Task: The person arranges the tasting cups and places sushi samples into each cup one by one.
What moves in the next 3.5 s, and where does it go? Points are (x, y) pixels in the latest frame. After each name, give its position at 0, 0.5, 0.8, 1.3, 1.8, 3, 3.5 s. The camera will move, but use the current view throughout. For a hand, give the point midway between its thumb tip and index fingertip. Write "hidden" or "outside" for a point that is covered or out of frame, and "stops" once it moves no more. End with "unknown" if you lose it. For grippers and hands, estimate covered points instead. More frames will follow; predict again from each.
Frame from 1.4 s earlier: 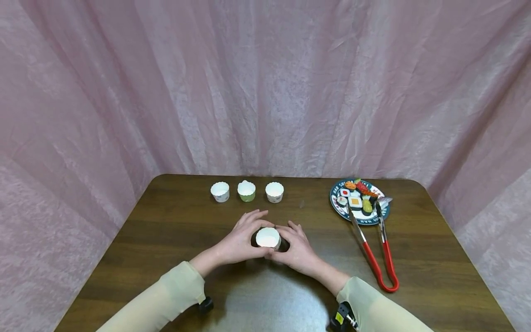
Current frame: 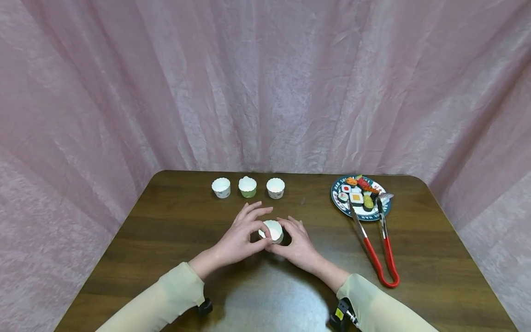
yellow-green patterned paper cup: (271, 231) (270, 232) (269, 232) (267, 226) (267, 197) (306, 191) (305, 190)
left hand: (266, 240) (270, 231) (269, 233) (265, 226) (268, 196) (306, 190) (305, 185)
right hand: (267, 234) (268, 234) (268, 235) (268, 239) (271, 247) stops

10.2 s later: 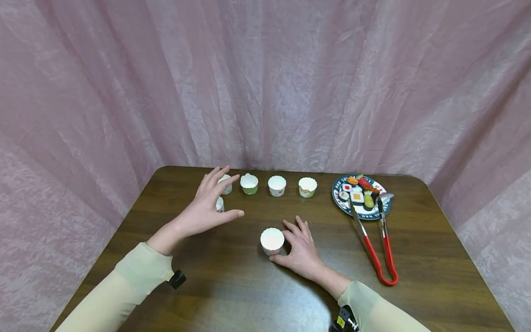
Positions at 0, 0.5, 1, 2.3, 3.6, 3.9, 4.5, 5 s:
left hand: (238, 194) (263, 228) (270, 239) stops

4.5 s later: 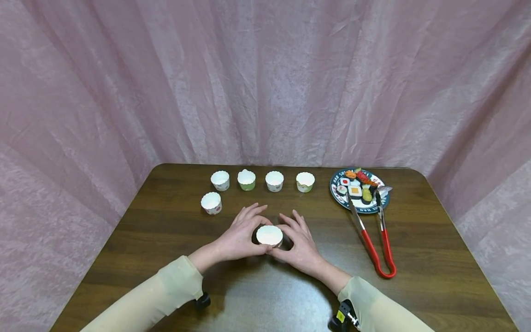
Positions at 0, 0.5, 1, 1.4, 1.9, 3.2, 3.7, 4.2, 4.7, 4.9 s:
pale blue patterned paper cup: (270, 236) (270, 236) (269, 236) (269, 236) (271, 234) (236, 190) (238, 195) (243, 202) stops
left hand: (269, 237) (269, 237) (270, 237) (269, 236) (270, 234) (236, 188) (236, 193) (241, 199) stops

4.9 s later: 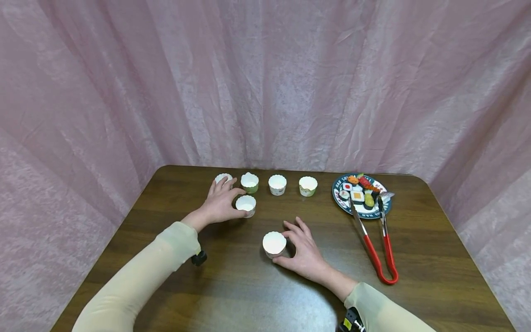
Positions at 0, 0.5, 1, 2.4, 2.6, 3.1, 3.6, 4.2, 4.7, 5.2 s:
orange-pink patterned paper cup: (275, 244) (274, 244) (274, 245) (276, 243) (277, 243) (276, 242) (268, 225) (263, 193) (275, 203) (276, 206)
left hand: (244, 202) (252, 192) (272, 219) (276, 238) (277, 240) (278, 242) (271, 224) (265, 192) (276, 202) (278, 204)

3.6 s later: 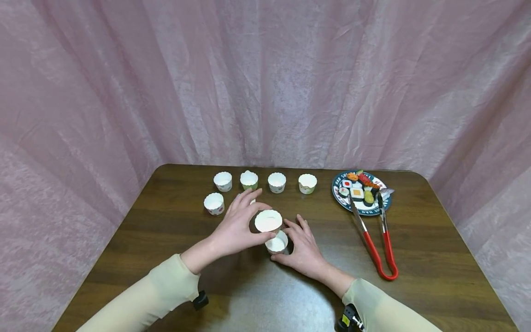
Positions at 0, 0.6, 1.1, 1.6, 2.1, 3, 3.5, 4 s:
orange-pink patterned paper cup: (268, 223) (262, 191) (275, 201) (276, 204) stops
white patterned paper cup: (276, 243) (281, 246) (283, 247) (283, 247) (283, 247) (283, 247) (284, 246) (306, 222)
left hand: (271, 222) (264, 190) (276, 200) (277, 202) (277, 200) (258, 210) (253, 244) (255, 252)
right hand: (273, 245) (278, 250) (279, 251) (279, 250) (280, 251) (280, 251) (281, 250) (301, 225)

